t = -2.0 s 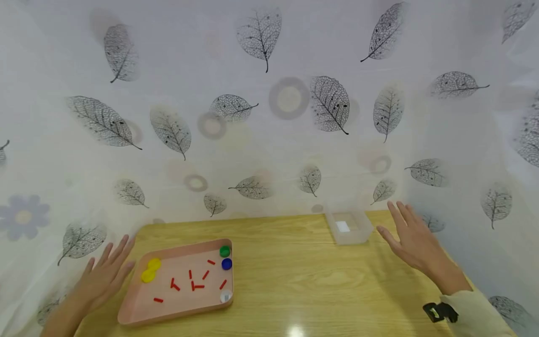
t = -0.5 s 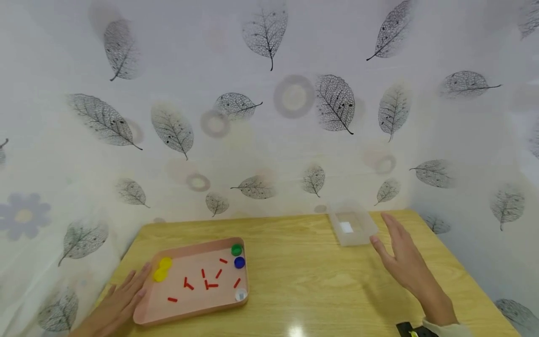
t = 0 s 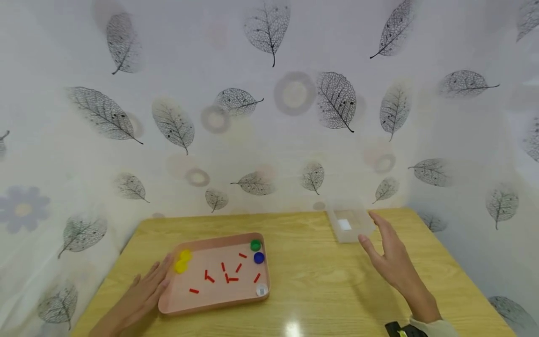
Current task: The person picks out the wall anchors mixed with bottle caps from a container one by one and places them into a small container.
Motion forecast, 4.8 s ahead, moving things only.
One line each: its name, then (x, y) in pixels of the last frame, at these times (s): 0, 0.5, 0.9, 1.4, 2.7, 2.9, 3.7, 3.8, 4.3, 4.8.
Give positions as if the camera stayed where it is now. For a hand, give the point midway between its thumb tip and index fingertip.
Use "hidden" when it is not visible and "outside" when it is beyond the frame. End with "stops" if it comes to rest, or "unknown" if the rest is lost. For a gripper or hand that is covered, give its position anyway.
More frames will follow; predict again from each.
pink plastic tray: (216, 274) (237, 272) (251, 268) hidden (275, 264) stops
red wall anchor: (257, 278) (276, 277) (290, 275) hidden (312, 271) stops
red wall anchor: (233, 279) (253, 278) (267, 276) hidden (290, 272) stops
red wall anchor: (238, 268) (257, 266) (271, 264) hidden (293, 261) stops
left hand: (172, 267) (190, 265) (205, 261) unknown
right hand: (365, 224) (346, 230) (336, 234) (325, 241) (312, 259) (313, 262) (311, 268) (310, 268) (311, 273) (310, 275)

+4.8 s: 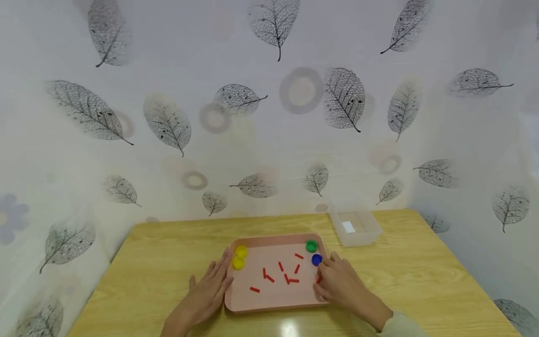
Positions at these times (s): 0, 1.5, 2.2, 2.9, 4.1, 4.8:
red wall anchor: (319, 281) (317, 277) (328, 257) (346, 237) (356, 218) (348, 233)
right hand: (316, 284) (317, 281) (327, 262) (348, 241) (358, 222) (357, 221)

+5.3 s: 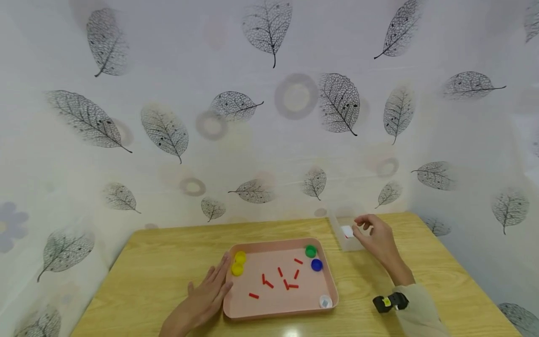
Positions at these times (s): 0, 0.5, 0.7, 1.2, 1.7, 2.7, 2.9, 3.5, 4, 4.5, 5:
right hand: (355, 225) (347, 232) (339, 237) (323, 249) (313, 259) (298, 278) (297, 283) (296, 287) (295, 291) (294, 290) (296, 284)

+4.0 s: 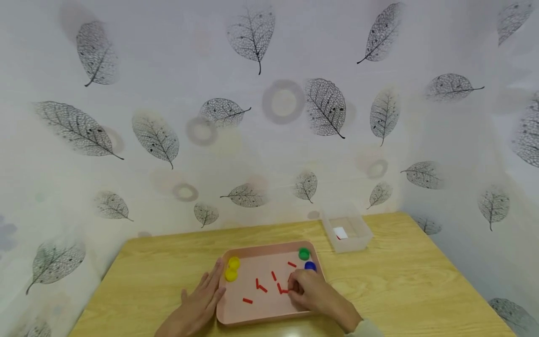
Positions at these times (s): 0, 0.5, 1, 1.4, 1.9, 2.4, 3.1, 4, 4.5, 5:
red wall anchor: (285, 291) (286, 290) (287, 283) (291, 277) (298, 264) (305, 242) (326, 228) (351, 224) (351, 224) (344, 237)
right hand: (288, 294) (287, 293) (289, 286) (294, 281) (297, 266) (307, 247) (331, 232) (354, 229) stops

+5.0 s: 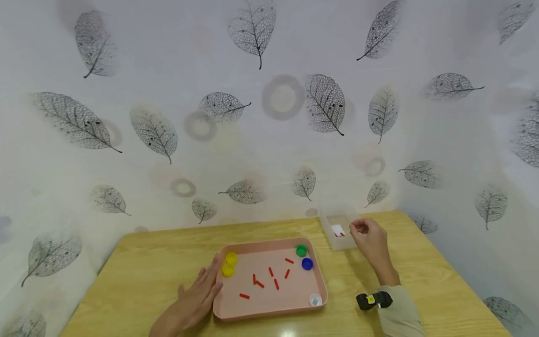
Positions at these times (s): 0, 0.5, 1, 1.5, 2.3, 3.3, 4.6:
right hand: (353, 227) (347, 225) (333, 224) (316, 233) (296, 261) (289, 271) (285, 277)

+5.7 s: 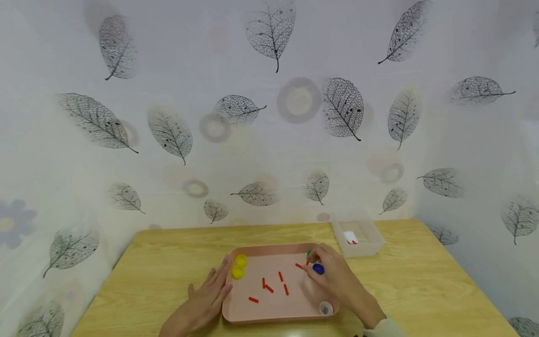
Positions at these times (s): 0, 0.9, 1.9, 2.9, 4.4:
red wall anchor: (308, 262) (324, 238) (347, 226) (356, 229) hidden
right hand: (306, 266) (324, 242) (347, 229) (356, 233) (355, 232)

